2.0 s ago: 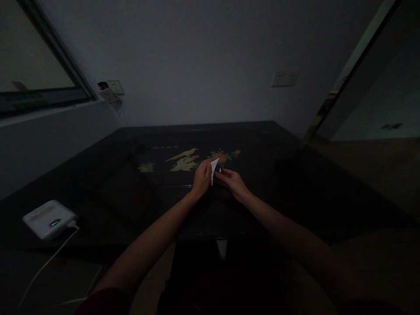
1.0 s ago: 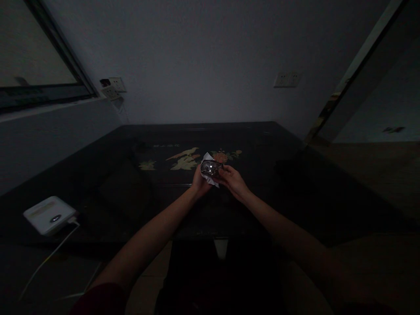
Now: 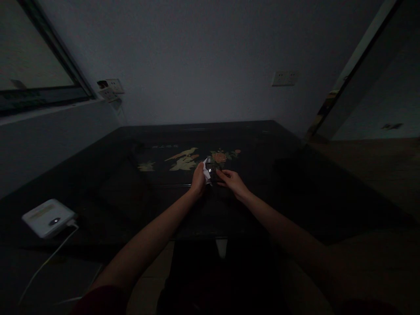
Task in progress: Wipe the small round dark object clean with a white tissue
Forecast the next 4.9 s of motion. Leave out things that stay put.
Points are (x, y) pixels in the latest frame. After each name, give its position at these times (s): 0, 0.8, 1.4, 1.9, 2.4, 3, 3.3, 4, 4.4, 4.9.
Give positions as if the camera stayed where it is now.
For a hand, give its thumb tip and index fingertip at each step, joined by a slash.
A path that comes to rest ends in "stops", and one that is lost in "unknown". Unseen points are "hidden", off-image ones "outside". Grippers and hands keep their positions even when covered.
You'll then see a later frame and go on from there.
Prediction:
white tissue: (207, 171) (206, 168) (206, 170) (209, 171) (212, 170) (208, 170) (208, 171) (218, 169) (210, 171) (208, 172)
left hand: (203, 162)/(209, 164) (202, 159)/(212, 158) (203, 160)/(210, 161) (205, 161)/(212, 162) (208, 160)/(214, 159) (207, 159)/(215, 161) (205, 159)/(213, 160) (215, 166)/(221, 165) (206, 161)/(213, 161) (206, 160)/(213, 161)

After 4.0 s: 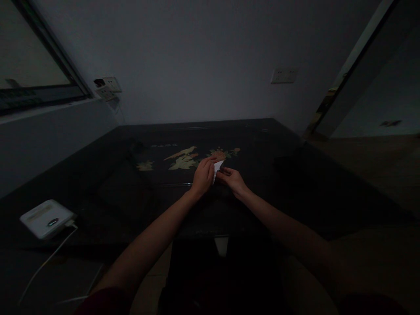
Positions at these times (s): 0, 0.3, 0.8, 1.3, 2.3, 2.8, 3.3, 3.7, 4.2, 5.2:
white tissue: (217, 167) (209, 170) (208, 171) (207, 170) (207, 169) (207, 172) (206, 168) (217, 166) (206, 170) (207, 168)
small round dark glass object: (219, 173) (215, 169) (209, 168) (210, 169) (213, 169) (208, 169) (212, 170) (218, 172) (211, 168) (213, 170)
left hand: (214, 164)/(220, 163) (206, 160)/(213, 160) (205, 159)/(213, 159) unknown

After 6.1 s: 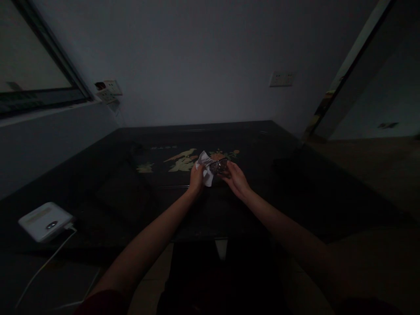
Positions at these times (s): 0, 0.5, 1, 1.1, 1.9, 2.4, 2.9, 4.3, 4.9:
white tissue: (205, 168) (206, 163) (221, 165) (222, 165) (225, 167) (230, 169) (226, 165) (231, 175) (230, 177)
small round dark glass object: (220, 168) (225, 171) (230, 168) (232, 167) (234, 166) (237, 171) (232, 172) hidden hidden
left hand: (206, 164)/(207, 158) (208, 166)/(211, 163) (218, 175)/(226, 165) (218, 177)/(228, 165) (220, 178)/(231, 169) (228, 187)/(241, 173) (227, 182)/(234, 163) (228, 191)/(239, 173) (225, 184)/(237, 169)
right hand: (228, 162)/(227, 163) (234, 162)/(227, 162) (239, 155)/(228, 159) (241, 155)/(228, 158) (244, 154)/(231, 159) (238, 157)/(228, 163) (232, 161)/(226, 162) unknown

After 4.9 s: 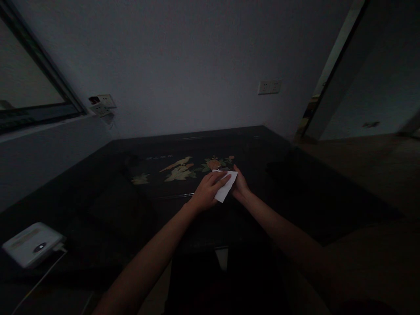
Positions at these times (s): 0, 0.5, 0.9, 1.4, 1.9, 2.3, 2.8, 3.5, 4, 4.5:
left hand: (221, 191)/(231, 176) (219, 191)/(229, 174) (220, 194)/(232, 175) (221, 193)/(229, 172) (218, 188)/(225, 169) (215, 190)/(227, 174) (222, 197)/(236, 181) (222, 187)/(227, 169) (218, 184)/(224, 170) (219, 189)/(227, 177)

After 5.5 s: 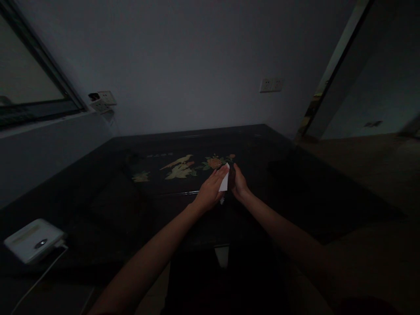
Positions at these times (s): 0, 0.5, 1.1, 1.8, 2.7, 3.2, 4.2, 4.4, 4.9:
left hand: (224, 187)/(229, 169) (219, 184)/(227, 169) (224, 191)/(234, 177) (221, 184)/(226, 169) (221, 185)/(228, 171) (218, 186)/(226, 174) (218, 184)/(225, 171) (217, 184)/(224, 172) (220, 187)/(228, 175)

